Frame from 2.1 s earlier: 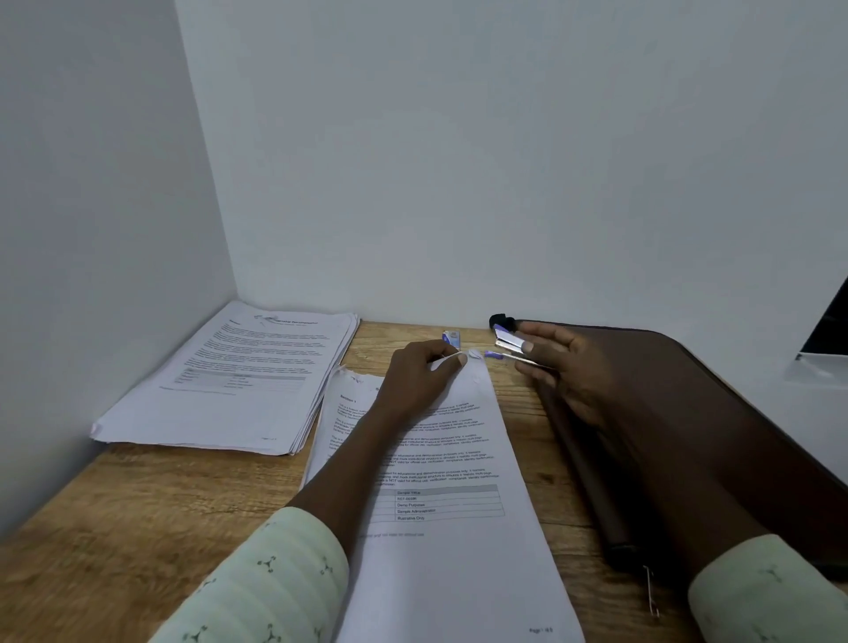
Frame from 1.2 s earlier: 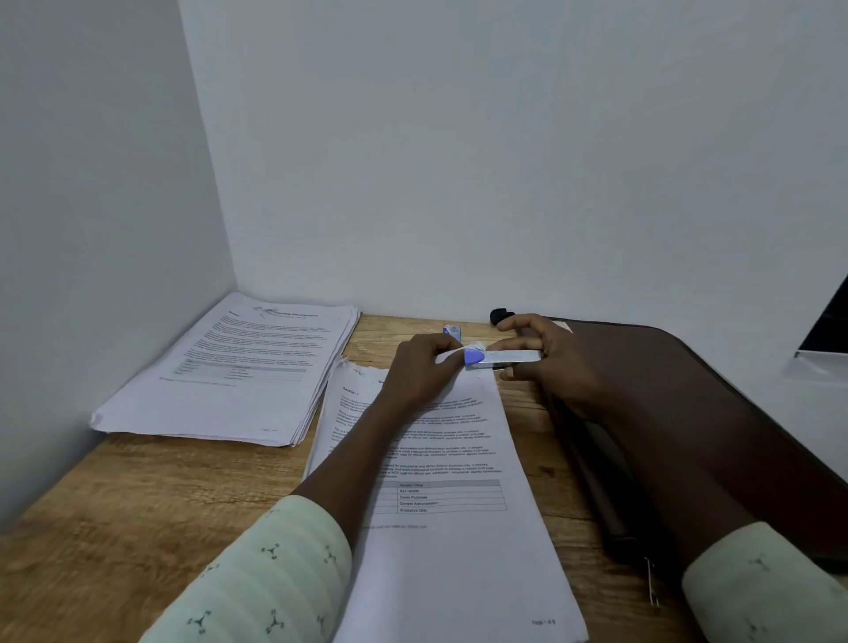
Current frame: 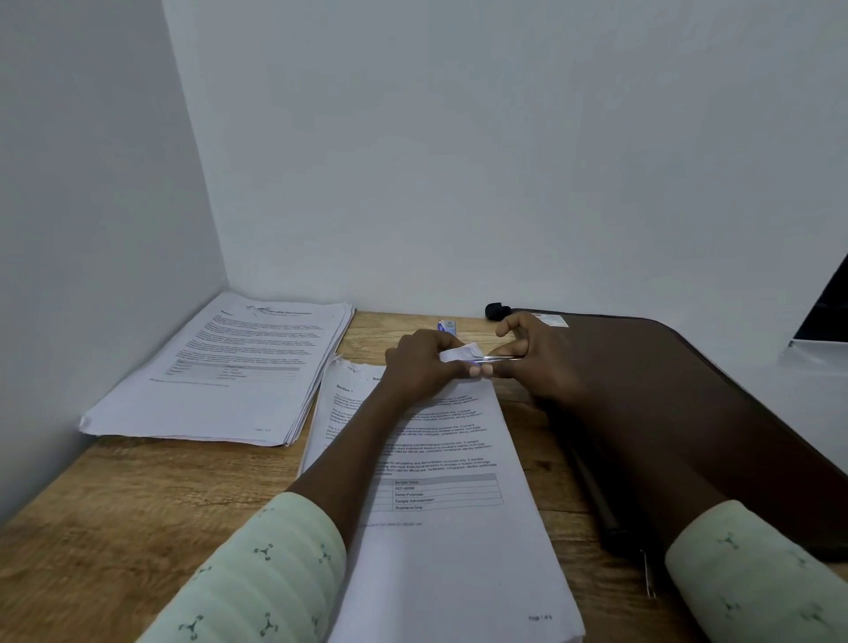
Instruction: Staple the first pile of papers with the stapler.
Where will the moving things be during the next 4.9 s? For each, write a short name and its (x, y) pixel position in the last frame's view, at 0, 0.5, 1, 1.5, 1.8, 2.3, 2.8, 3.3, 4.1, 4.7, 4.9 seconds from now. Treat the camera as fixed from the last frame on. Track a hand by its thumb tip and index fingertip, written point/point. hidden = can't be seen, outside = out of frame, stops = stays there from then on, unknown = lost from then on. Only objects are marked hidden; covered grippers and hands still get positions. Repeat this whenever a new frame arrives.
small silver and blue stapler: (496, 361) (509, 359) (505, 369) (501, 375) (513, 386) (513, 386) (513, 386) (513, 386) (513, 386) (513, 386) (487, 371)
left hand: (487, 366)/(474, 360) (459, 365)/(461, 350) (462, 348)/(460, 358) (460, 345)/(459, 359) (455, 331)/(451, 357) (465, 333)/(466, 337) (447, 325)/(457, 328) (451, 345)/(448, 339) (455, 326)/(460, 327) (433, 366)/(426, 371) (446, 374)/(446, 378)
right hand: (479, 371)/(498, 339) (511, 369)/(513, 337) (505, 377)/(502, 348) (499, 356)/(495, 338) (480, 338)/(477, 351) (476, 330)/(471, 337) (469, 346)/(467, 340) (476, 350)/(471, 347) (478, 340)/(471, 331) (517, 342)/(509, 337) (481, 367)/(495, 352)

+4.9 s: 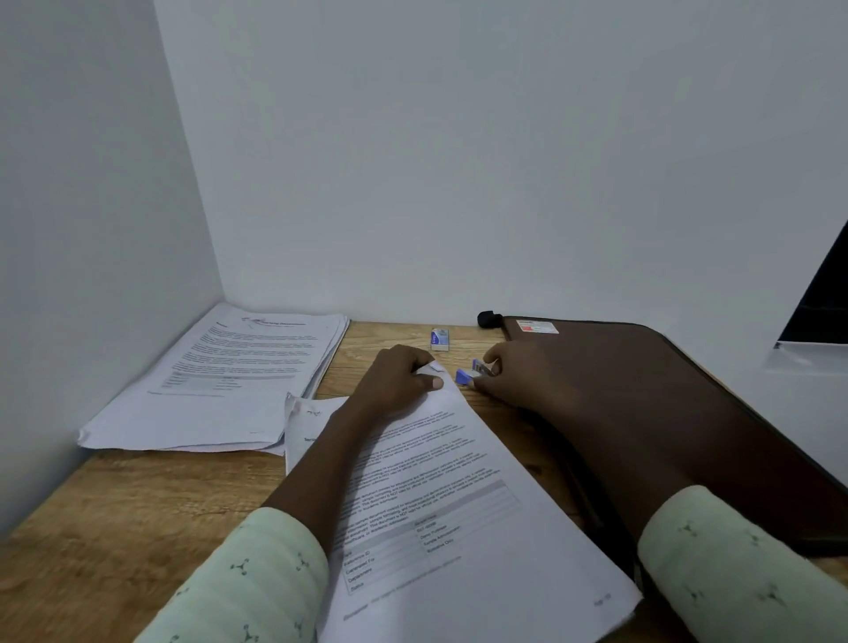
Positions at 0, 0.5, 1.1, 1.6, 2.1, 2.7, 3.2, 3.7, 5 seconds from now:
small silver and blue stapler: (474, 377) (496, 355) (487, 372) (466, 391) (464, 392) (462, 389) (491, 368) (490, 352) (479, 356)
left hand: (438, 380)/(437, 385) (443, 379)/(448, 379) (436, 377)/(443, 363) (446, 383)/(442, 368) (459, 383)/(451, 380) (453, 378)/(446, 362) (442, 390)/(452, 376) (448, 391)/(451, 381) (449, 390)/(450, 383)
right hand: (472, 373)/(485, 359) (493, 335)/(472, 348) (474, 366)/(469, 373) (457, 384)/(455, 388) (458, 387)/(455, 388) (451, 383)/(451, 384) (490, 359)/(488, 360) (476, 339)/(456, 333) (475, 335)/(460, 339)

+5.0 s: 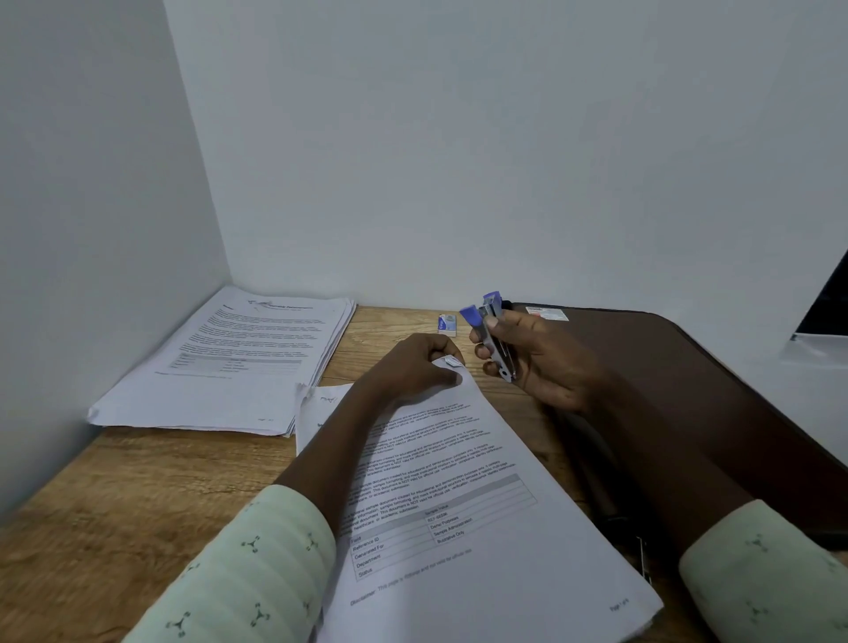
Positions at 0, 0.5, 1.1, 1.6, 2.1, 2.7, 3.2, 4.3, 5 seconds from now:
small silver and blue stapler: (494, 338) (499, 339) (522, 339) (534, 341) (529, 347) (505, 364) (498, 362) (472, 353) (468, 347)
left hand: (457, 376)/(458, 370) (455, 377)/(457, 370) (458, 378)/(460, 369) (458, 376)/(460, 369) (456, 378)/(460, 369) (457, 377)/(459, 369) (454, 376)/(461, 362) (474, 345)/(472, 325) (470, 315)/(475, 312)
right hand: (485, 320)/(470, 324) (487, 314)/(478, 329) (496, 312)/(475, 318) (495, 320)/(477, 322) (490, 336)/(476, 336) (506, 318)/(479, 339) (499, 329)/(474, 348) (474, 312)/(476, 315) (468, 307)/(483, 323)

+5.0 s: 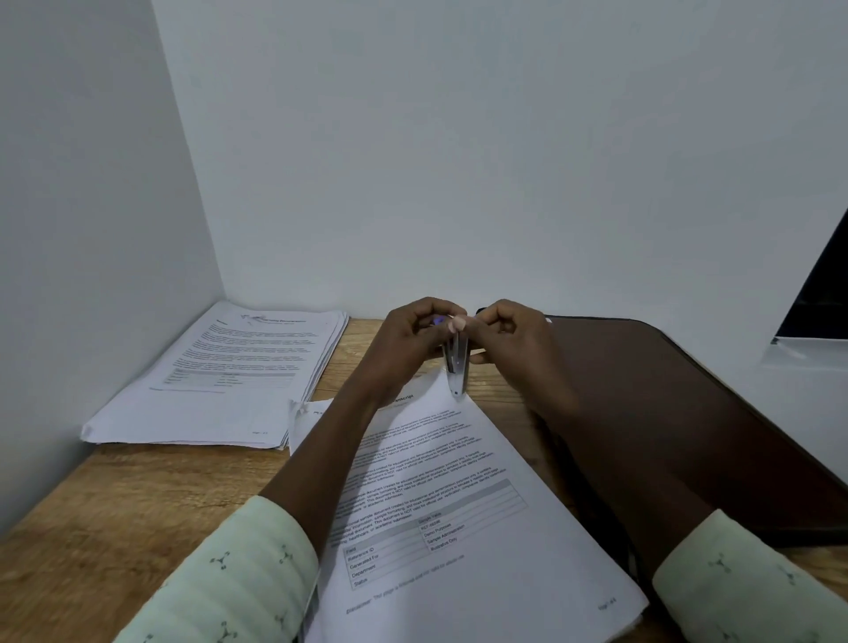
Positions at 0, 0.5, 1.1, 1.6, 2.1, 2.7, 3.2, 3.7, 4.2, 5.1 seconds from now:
small silver and blue stapler: (456, 357) (446, 364) (420, 342) (458, 362) (464, 367) (463, 366) (456, 369) (430, 346) (463, 337) (469, 329)
left hand: (457, 325)/(462, 322) (441, 344)/(446, 340) (387, 287)/(391, 283) (434, 305)/(437, 300) (442, 309)/(447, 301) (448, 314)/(449, 296) (440, 304)/(441, 294) (383, 298)/(384, 288) (454, 308)/(466, 285) (477, 327)/(479, 278)
right hand: (455, 318)/(470, 332) (448, 325)/(462, 340) (462, 339)/(465, 347) (432, 302)/(452, 308) (443, 321)/(450, 316) (449, 318)/(448, 319) (456, 315)/(440, 320) (483, 400)/(454, 339) (452, 325)/(457, 308) (464, 325)/(455, 306)

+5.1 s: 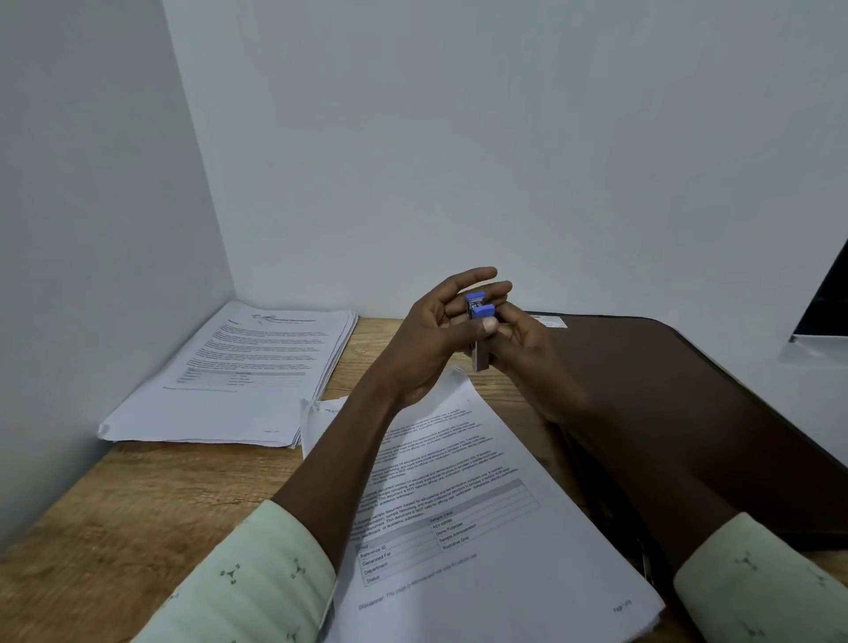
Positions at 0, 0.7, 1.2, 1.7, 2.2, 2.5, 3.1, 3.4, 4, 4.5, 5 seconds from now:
small silver and blue stapler: (480, 327) (513, 370) (519, 362) (508, 373) (521, 367) (505, 363) (510, 337) (539, 352) (531, 337) (507, 363) (502, 379)
pile of printed papers with a shaded table: (450, 499) (450, 500) (452, 501) (449, 502) (446, 497) (447, 506) (459, 482) (467, 472) (458, 473) (456, 479) (455, 494)
left hand: (488, 326)/(490, 277) (459, 384)/(451, 352) (447, 380)/(447, 375) (454, 377)/(461, 376) (449, 377)/(456, 385) (457, 368)/(462, 381) (459, 331)/(469, 317) (461, 311)/(462, 286) (470, 316)/(470, 309) (455, 340)/(462, 342) (457, 359)/(462, 369)
right hand: (475, 324)/(465, 305) (494, 327)/(486, 370) (501, 314)/(495, 351) (480, 351)/(480, 362) (499, 332)/(496, 337) (484, 357)/(493, 346) (470, 330)/(481, 357) (490, 313)/(490, 335) (486, 316)/(480, 328) (478, 373)/(484, 363) (484, 375)/(485, 371)

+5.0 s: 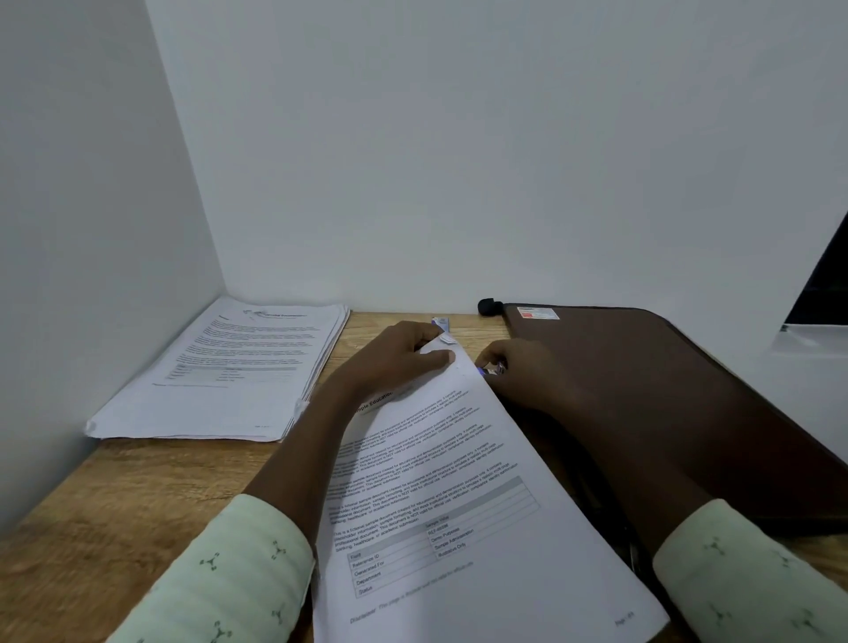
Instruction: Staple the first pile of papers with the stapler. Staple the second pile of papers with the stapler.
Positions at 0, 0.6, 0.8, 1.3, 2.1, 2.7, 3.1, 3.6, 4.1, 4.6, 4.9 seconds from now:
small silver and blue stapler: (493, 371) (503, 380) (507, 383) (515, 390) stops
pile of printed papers with a shaded table: (443, 485) (450, 431) (447, 363) (441, 224) (418, 249) (393, 320) (404, 300) (380, 315) (335, 340) (338, 353) (325, 359)
pile of printed white papers: (232, 367) (232, 367) (232, 367) (232, 367) (232, 367) (235, 367) (248, 370) (250, 375) (211, 387) (220, 385) (224, 364)
left hand: (448, 351)/(452, 362) (439, 295)/(411, 250) (402, 269)/(336, 220) (375, 202)/(385, 189) (373, 274)/(375, 250) (207, 351)/(183, 330) (222, 357)/(194, 342) (249, 354)/(201, 340) (245, 346)/(186, 336) (241, 361)/(203, 357) (248, 355)/(199, 339)
right hand: (476, 367)/(477, 364) (478, 322)/(472, 325) (502, 267)/(497, 262) (508, 164)/(508, 146) (488, 233)/(490, 230) (451, 324)/(445, 320) (457, 315)/(449, 305) (434, 323)/(432, 320) (390, 342)/(389, 342) (395, 347)/(391, 347) (380, 354)/(377, 347)

